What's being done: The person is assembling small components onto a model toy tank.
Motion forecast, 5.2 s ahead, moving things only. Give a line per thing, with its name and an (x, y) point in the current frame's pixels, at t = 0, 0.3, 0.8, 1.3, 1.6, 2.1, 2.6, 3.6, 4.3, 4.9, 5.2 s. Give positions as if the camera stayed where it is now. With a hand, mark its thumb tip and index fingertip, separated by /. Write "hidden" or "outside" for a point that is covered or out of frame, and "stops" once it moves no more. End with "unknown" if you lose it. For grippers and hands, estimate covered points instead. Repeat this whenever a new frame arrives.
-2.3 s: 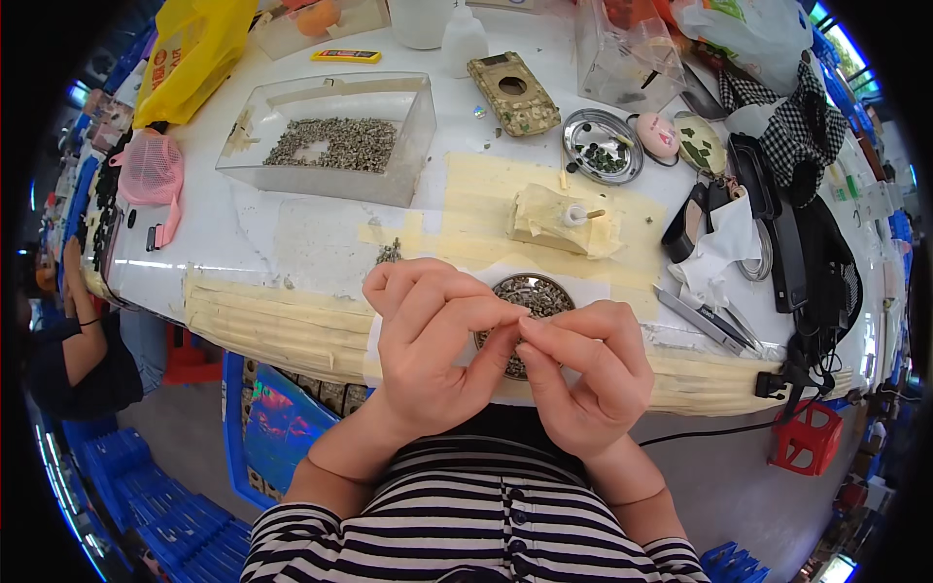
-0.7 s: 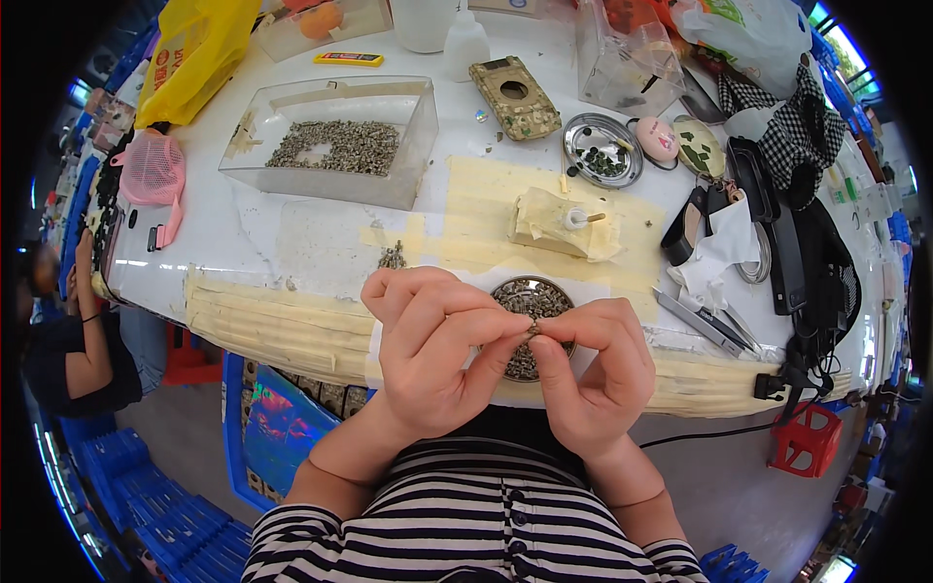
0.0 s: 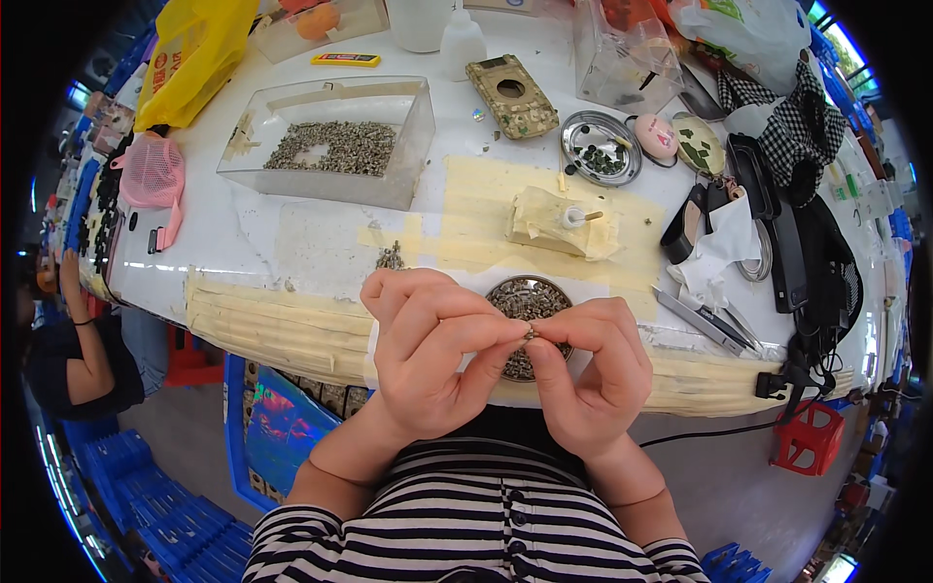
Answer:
tiny gray-beige model part: (529, 334) (523, 320) (528, 336) (524, 323) (531, 338) (524, 322) (529, 337) (538, 337) (540, 335) (527, 312) (525, 313)
left hand: (513, 334)/(516, 326) (508, 322)/(510, 313) (513, 336)/(519, 327) (507, 326)/(509, 317) (513, 338)/(519, 329) (507, 324)/(509, 315) (513, 337)/(516, 329) (517, 342)/(527, 325) (513, 332)/(521, 325) (506, 317)/(507, 307) (509, 319)/(509, 306)
right hand: (520, 341)/(536, 322) (518, 346)/(531, 324) (517, 342)/(531, 319) (521, 342)/(530, 313) (522, 345)/(535, 321) (520, 347)/(532, 325) (522, 344)/(531, 318) (538, 334)/(548, 335) (537, 340)/(549, 331) (523, 343)/(531, 311) (524, 334)/(530, 301)

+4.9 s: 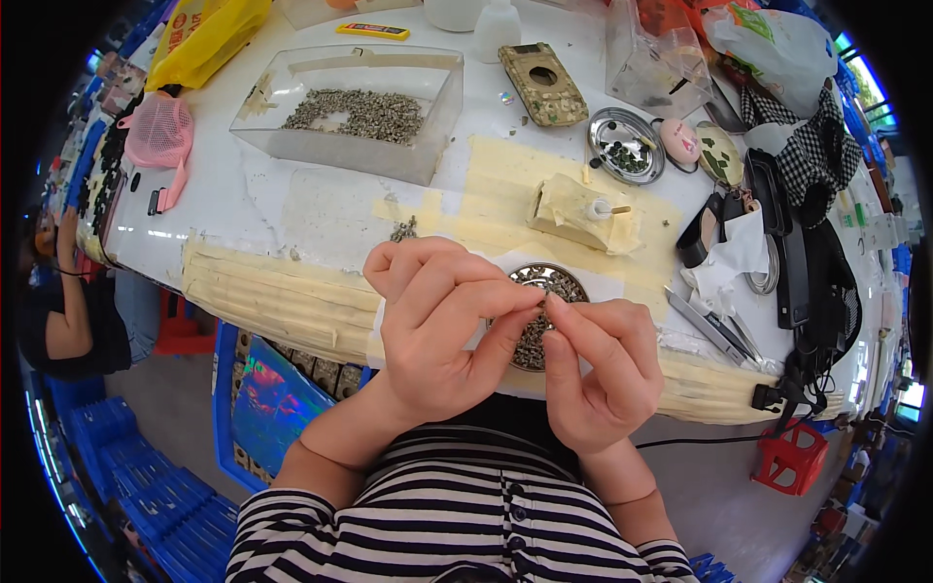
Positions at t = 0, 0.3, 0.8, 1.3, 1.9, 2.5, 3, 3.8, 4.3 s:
tiny gray-beige model part: (544, 300) (541, 301) (555, 316) (549, 320) (545, 318) (542, 312) (545, 314) (546, 304) (554, 306)
left hand: (520, 304)/(525, 293) (524, 306)/(527, 292) (526, 311)/(538, 306) (528, 320)/(535, 311) (523, 318)/(533, 308) (519, 314)/(528, 303) (524, 316)/(534, 305) stops
right hand: (535, 332)/(550, 299) (537, 323)/(548, 289) (543, 323)/(556, 298) (532, 327)/(543, 297) (533, 329)/(543, 295) (537, 330)/(550, 297) (533, 331)/(545, 298) (540, 334)/(554, 309) (570, 324)/(578, 302)

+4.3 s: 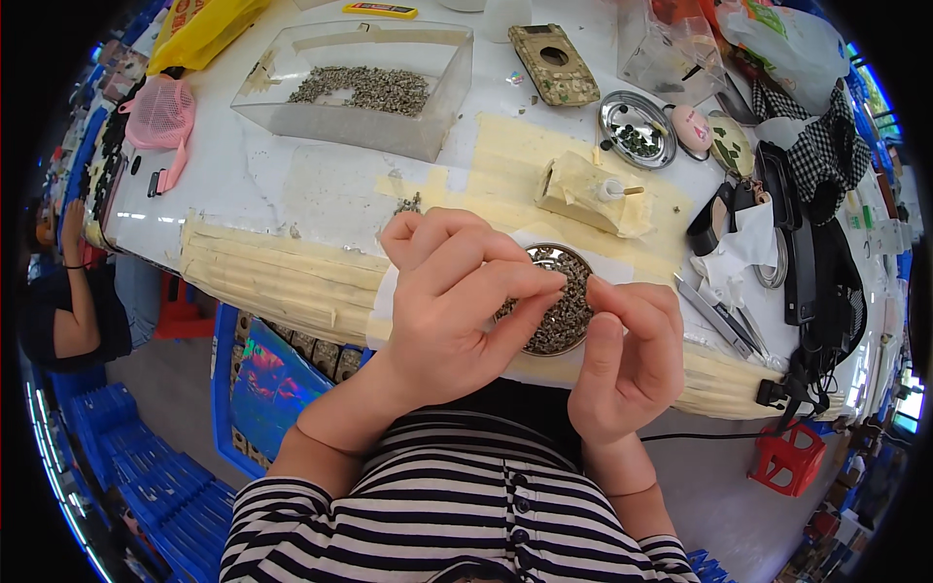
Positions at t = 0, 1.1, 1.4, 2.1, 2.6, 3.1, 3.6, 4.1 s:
tiny gray-beige model part: (563, 289) (428, 243) hidden hidden hidden hidden hidden hidden
tiny gray-beige model part: hidden hidden hidden hidden (554, 281) (551, 281) (561, 309) (565, 309)
left hand: (536, 294)/(546, 282) (417, 253)/(409, 245) (418, 247)/(410, 238) (524, 281)/(516, 243) (530, 290)/(548, 256) (533, 298)/(545, 268) (544, 321)/(550, 295) (546, 321)/(549, 299)
right hand: (579, 308)/(588, 285) (580, 308)/(584, 287) (593, 311)/(587, 287) (553, 310)/(569, 292) (545, 303)/(559, 273) (542, 309)/(558, 277) (558, 305)/(566, 309) (565, 301)/(569, 309)

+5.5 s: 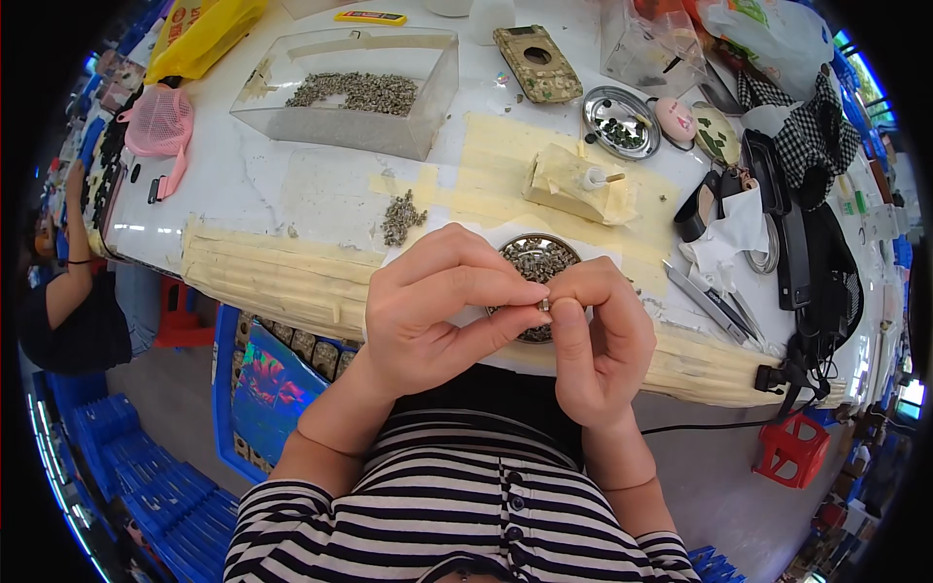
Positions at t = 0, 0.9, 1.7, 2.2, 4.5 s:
tiny gray-beige model part: (544, 303) (545, 307) (527, 248) (522, 247) hidden
wooden-handled glue applicator needle: (615, 176) (615, 176) (615, 176) (645, 211) (592, 231)
left hand: (534, 317)/(541, 287) (528, 313)/(541, 292) (507, 257)/(515, 236) (495, 257)/(501, 237) unknown
right hand: (545, 300)/(551, 305) (546, 300)/(547, 303) (648, 207)/(656, 188) (634, 213)/(650, 206) (592, 224)/(603, 234)

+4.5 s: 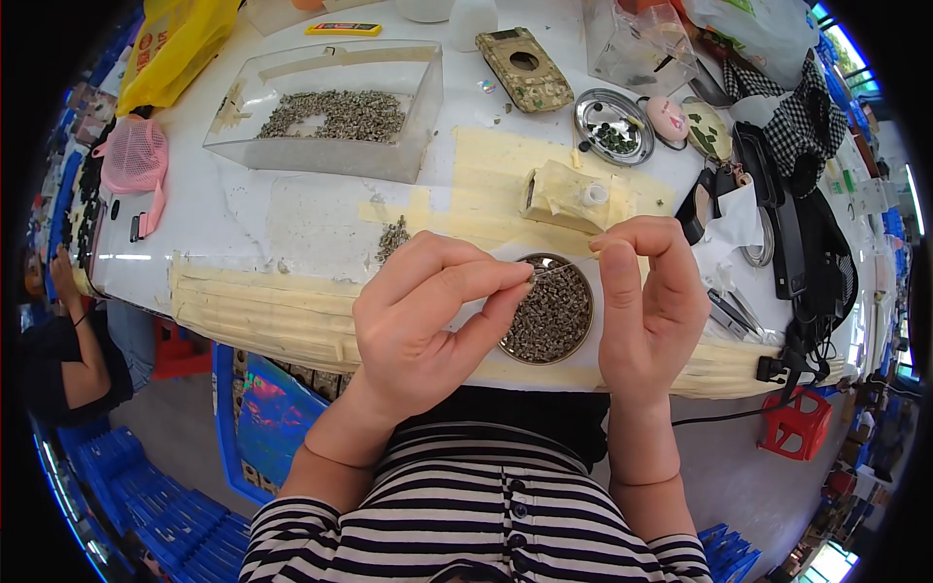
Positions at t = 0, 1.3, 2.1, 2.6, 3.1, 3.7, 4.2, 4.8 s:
tiny gray-beige model part: hidden (521, 274) (530, 277) (532, 283) (536, 284) (539, 290) (540, 294) (535, 285)
wooden-handled glue applicator needle: (596, 251) (617, 192) stops
right hand: (596, 243)/(607, 251) (531, 302)/(534, 273) (532, 308)/(539, 278) (533, 319)/(541, 288) (536, 315)/(545, 285) (533, 312)/(544, 284) (522, 316)/(534, 285) (528, 311)/(538, 275)

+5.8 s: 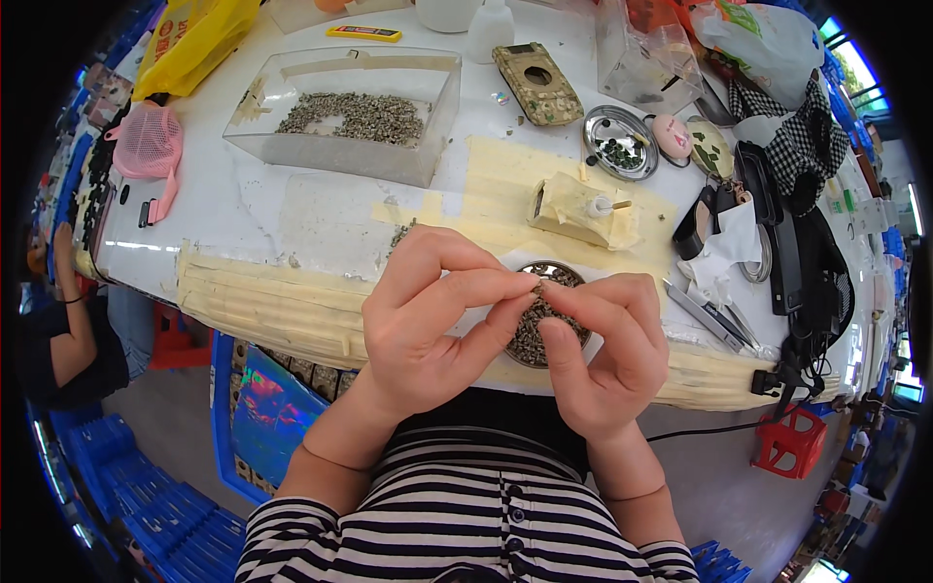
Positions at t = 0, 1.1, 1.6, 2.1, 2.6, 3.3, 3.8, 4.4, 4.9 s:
left hand: (516, 298)/(527, 275) (520, 307)/(537, 287) (512, 296)/(523, 279) (512, 297)/(523, 278) (527, 313)/(544, 291) (516, 298)/(527, 278) (524, 311)/(541, 288) (521, 300)/(530, 283) unknown
right hand: (529, 322)/(546, 290) (523, 322)/(536, 293) (532, 319)/(544, 282) (529, 330)/(543, 297) (536, 305)/(556, 301) (524, 328)/(529, 297) (536, 303)/(544, 291) (550, 313)/(559, 300) (559, 304)/(569, 286)

